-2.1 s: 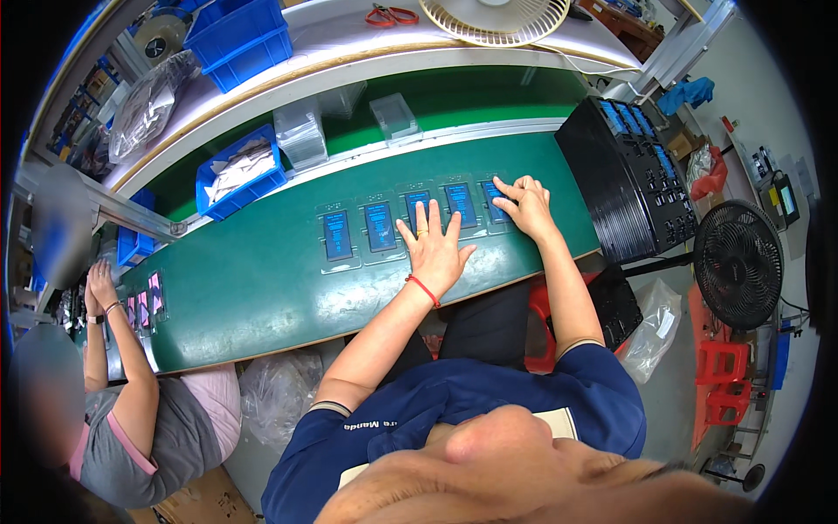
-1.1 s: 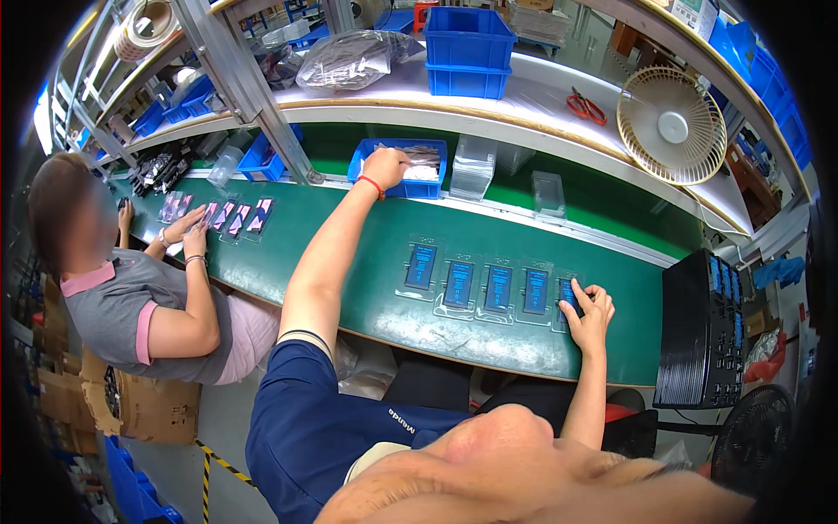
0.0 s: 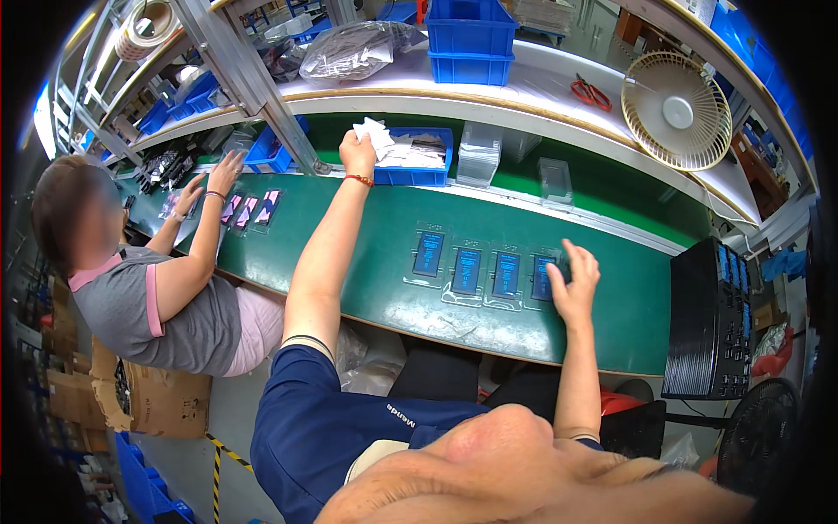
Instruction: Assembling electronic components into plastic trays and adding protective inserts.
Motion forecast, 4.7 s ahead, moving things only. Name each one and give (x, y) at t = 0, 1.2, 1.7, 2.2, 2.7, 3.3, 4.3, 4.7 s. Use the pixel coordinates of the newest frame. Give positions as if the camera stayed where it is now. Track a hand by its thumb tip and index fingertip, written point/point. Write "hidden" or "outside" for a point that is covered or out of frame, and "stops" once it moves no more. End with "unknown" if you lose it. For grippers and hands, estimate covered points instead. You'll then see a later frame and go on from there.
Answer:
white triangular insert: hidden (442, 239) (456, 266) stops
white triangular insert: hidden hidden hidden hidden hidden (394, 142) (384, 140) (547, 280)
left hand: (367, 132)/(368, 133) (400, 252)/(401, 247) (406, 258)/(407, 253) (466, 276)/(469, 279) (418, 180)/(413, 172) (394, 145)/(387, 144) (381, 140)/(375, 127) (530, 283)/(536, 276)
right hand: (551, 269)/(566, 244) (447, 245)/(442, 236) (456, 284)/(458, 269) (505, 277)/(513, 259) (526, 297)/(538, 280) (525, 295)/(541, 273) (529, 294)/(543, 273) (547, 290)/(557, 272)

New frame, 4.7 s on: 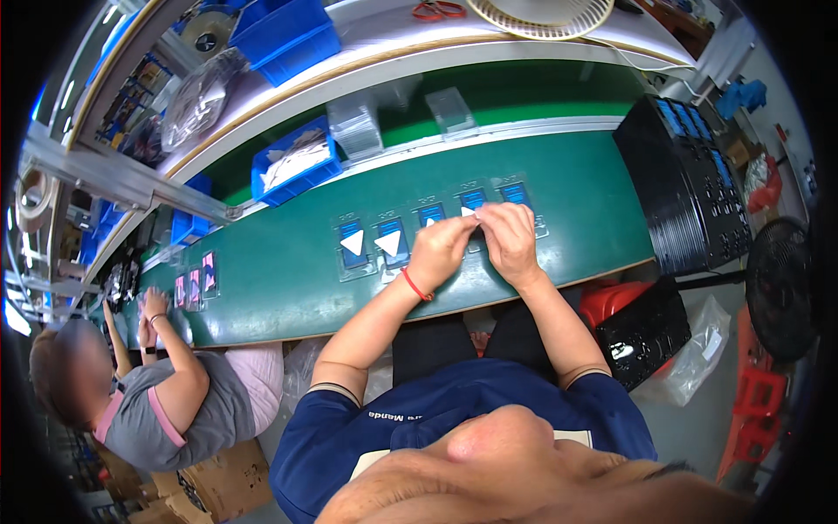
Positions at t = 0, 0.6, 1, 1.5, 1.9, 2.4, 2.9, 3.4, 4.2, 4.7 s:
clear tray with blue battery: (352, 245) (349, 244) (264, 269) (236, 279) (195, 294) stops
clear tray with blue battery: (392, 242) (388, 240) (289, 266) (240, 276) (213, 294) stops
clear tray with blue battery: (431, 219) (431, 219) (318, 255) (263, 264) (232, 283) stops
clear tray with blue battery: (473, 204) (471, 217) (354, 241) (286, 255) (277, 261) stops
clear tray with blue battery: (516, 200) (509, 202) (388, 226) (318, 243) (305, 254) stops
white triangular insert: (354, 242) (348, 246) (259, 269) (233, 279) (195, 295) stops
white triangular insert: (389, 242) (383, 245) (288, 265) (239, 277) (212, 293) stops
white triangular insert: (431, 224) (431, 224) (317, 258) (262, 268) (231, 286) stops
white triangular insert: (467, 211) (469, 220) (352, 246) (285, 259) (276, 265) stops
white triangular insert: (477, 217) (504, 205) (383, 227) (318, 245) (307, 251) stops
clear plastic tray: hidden hidden hidden hidden hidden hidden hidden hidden (438, 220) (407, 229)
clear plastic tray: hidden hidden hidden hidden hidden hidden hidden (502, 187) (540, 204) (540, 204)
small stack of clear plastic trays: (450, 111) (450, 111) (450, 111) (450, 111) (450, 111) (450, 111) (455, 134) (460, 206) hidden hidden
left hand: (466, 226)/(468, 217) (425, 251)/(392, 227) (325, 269)/(298, 249) (252, 276)/(235, 259) (380, 255)/(372, 229) (483, 258)/(484, 236) (458, 208)/(459, 200) (455, 195)/(455, 203) (429, 223)/(429, 226) (384, 223)/(386, 226)
right hand: (487, 224)/(486, 203) (496, 256)/(484, 209) (381, 270)/(371, 232) (347, 262)/(337, 220) (674, 173)/(689, 157) (492, 135)/(515, 110) (456, 155)/(472, 121) (505, 202)/(519, 181) (438, 236)/(449, 200) (492, 219)/(513, 189)

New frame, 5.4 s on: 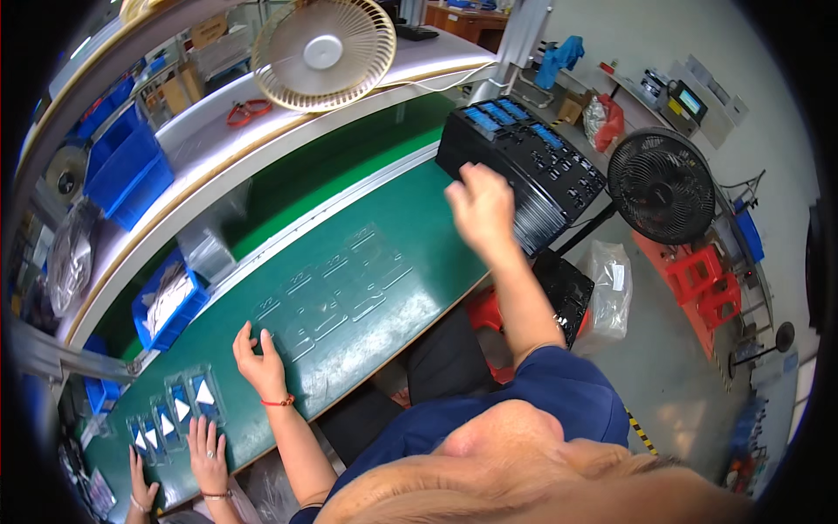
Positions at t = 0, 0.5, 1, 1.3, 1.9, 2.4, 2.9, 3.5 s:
left hand: (264, 332)/(249, 320) (266, 329)/(256, 322) (269, 330)/(261, 325) (266, 332)/(259, 327) (267, 331)/(261, 326) (272, 325)/(267, 322) (339, 317)/(325, 294) (285, 367)/(277, 346)
right hand: (457, 186)/(470, 168) (542, 135)/(553, 124) (515, 105)/(527, 101) (511, 106)/(527, 104) (493, 109)/(510, 102) (478, 114)/(494, 107) (398, 203)/(398, 201) (294, 301)/(284, 284)

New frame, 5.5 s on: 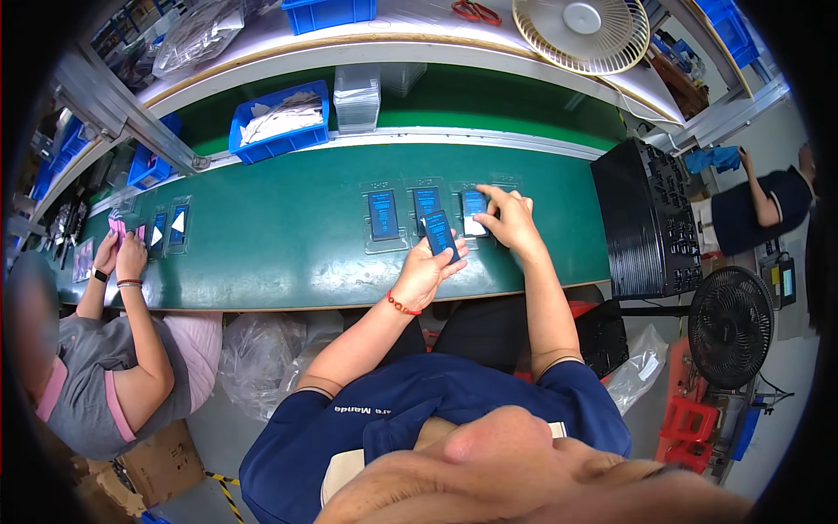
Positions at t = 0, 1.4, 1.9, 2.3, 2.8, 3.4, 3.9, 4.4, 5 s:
blue battery: (473, 212) (433, 236) stops
blue battery: (440, 237) (470, 219) stops
white triangular insert: hidden hidden hidden hidden hidden hidden (357, 210) (338, 221) (335, 224)
left hand: (450, 245)/(451, 231) (437, 243)/(429, 208) (300, 110)/(302, 99) (284, 96)/(285, 96) (257, 101)/(256, 101) (360, 196)/(361, 184) (354, 217)/(354, 199) (337, 225)/(332, 207) (284, 124)/(274, 120)
right hand: (478, 216)/(480, 187) (493, 226)/(491, 203) (474, 226)/(473, 202) (473, 226)/(473, 202) (472, 227)/(473, 204) (374, 195)/(375, 185) (399, 221)/(388, 206) (441, 235)/(437, 225) (428, 259)/(428, 238)

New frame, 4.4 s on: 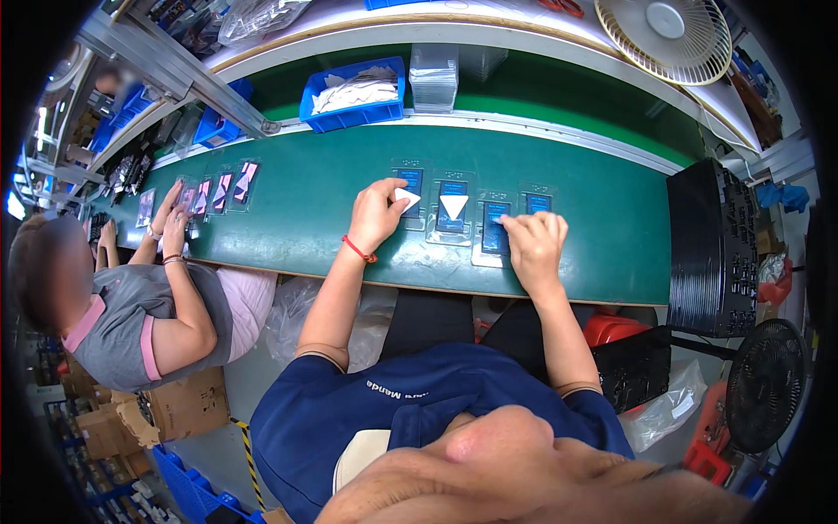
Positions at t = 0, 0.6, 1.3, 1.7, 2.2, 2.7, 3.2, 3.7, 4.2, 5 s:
clear plastic tray: (410, 196) (410, 196) (410, 196) (411, 195) (310, 191) (264, 197) stops
clear plastic tray: (452, 210) (452, 210) (452, 210) (453, 209) (344, 198) (295, 210) (292, 201) stops
clear plastic tray: (494, 231) (494, 231) (494, 231) (494, 231) (381, 193) (327, 186) stops
clear plastic tray: (538, 206) (538, 206) (538, 206) (547, 220) (419, 192) (363, 191) stops
blue battery: (410, 193) (410, 193) (410, 193) (412, 191) (310, 187) (265, 194) stops
blue battery: (452, 207) (452, 207) (452, 207) (455, 205) (344, 195) (317, 197) (292, 199) stops
blue battery: (495, 227) (495, 227) (495, 227) (495, 227) (381, 190) (327, 184) stops
blue battery: (538, 206) (538, 206) (538, 206) (546, 218) (419, 189) (364, 189) stops
white triangular insert: (407, 199) (404, 201) (404, 201) (404, 201) (305, 194) (262, 202) stops
white triangular insert: (453, 206) (453, 206) (453, 206) (457, 204) (348, 199) (321, 199) (294, 200) stops
white triangular insert: (503, 220) (492, 226) (492, 215) (492, 208) (383, 192) (328, 186) stops
white triangular insert: hidden hidden (521, 218) (536, 227) (415, 204) (363, 197) stops
black compartment tray: (737, 242) (737, 242) (737, 242) (737, 242) (737, 242) (737, 242) (737, 253) (740, 337) (632, 382) (644, 367)
left hand: (406, 203)/(403, 184) (362, 96)/(352, 92) (512, 218)/(504, 212) (486, 254)/(478, 204) (369, 211)/(351, 184) (337, 212)/(319, 192) (446, 288)/(448, 273) (475, 326)/(478, 310) (539, 345)/(542, 327) (459, 300)/(476, 278)
right hand: (509, 228)/(507, 218) (492, 251)/(496, 230) (528, 212)/(533, 198) (518, 249)/(536, 199) (391, 241)/(395, 192) (517, 184)/(535, 152) (710, 259)/(722, 259) (712, 331)/(721, 341) (624, 342)/(624, 355) (607, 319)/(602, 304)

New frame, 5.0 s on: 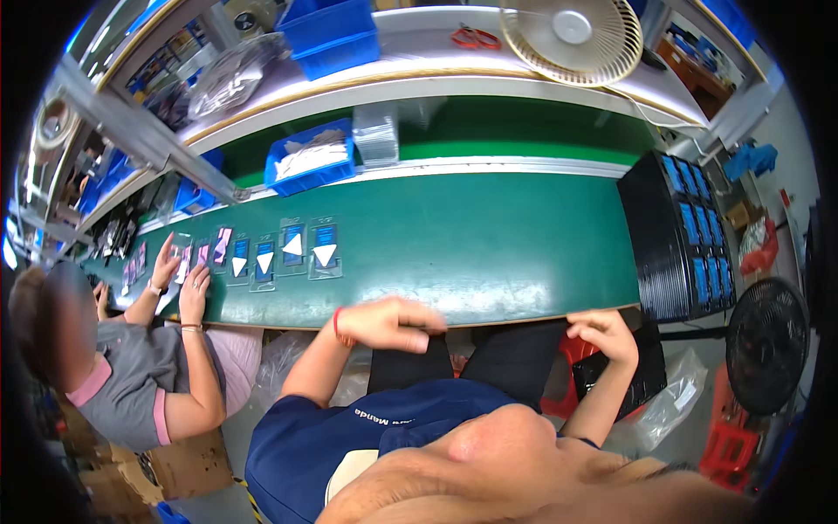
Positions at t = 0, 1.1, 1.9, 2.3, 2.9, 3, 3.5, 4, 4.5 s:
stack of clear plastic trays: (376, 134) (445, 133) (519, 126) (511, 137) stops
clear plastic tray: hidden hidden hidden (471, 226) (560, 228) (566, 239) (561, 251) stops
clear plastic tray: hidden hidden hidden hidden (462, 242) (466, 242) (468, 253) (487, 250) (507, 246)
clear plastic tray: hidden hidden hidden hidden (466, 240) (470, 240) (461, 248) (467, 256) (406, 250)
left hand: (424, 337)/(438, 315) (406, 199)/(395, 184) (433, 205)/(429, 199) (465, 216)/(460, 219) (460, 231)/(460, 240) (460, 232)/(462, 241) (457, 249)/(455, 256) (456, 244)/(454, 243) (388, 235)/(391, 243)
right hand: (577, 330)/(570, 317) (452, 145)/(474, 114) (520, 139)/(541, 125) (474, 248)/(496, 224) (552, 249)/(569, 237) (561, 256)/(581, 242) (472, 262)/(487, 231) (470, 269)/(496, 233) (497, 216)/(523, 195)

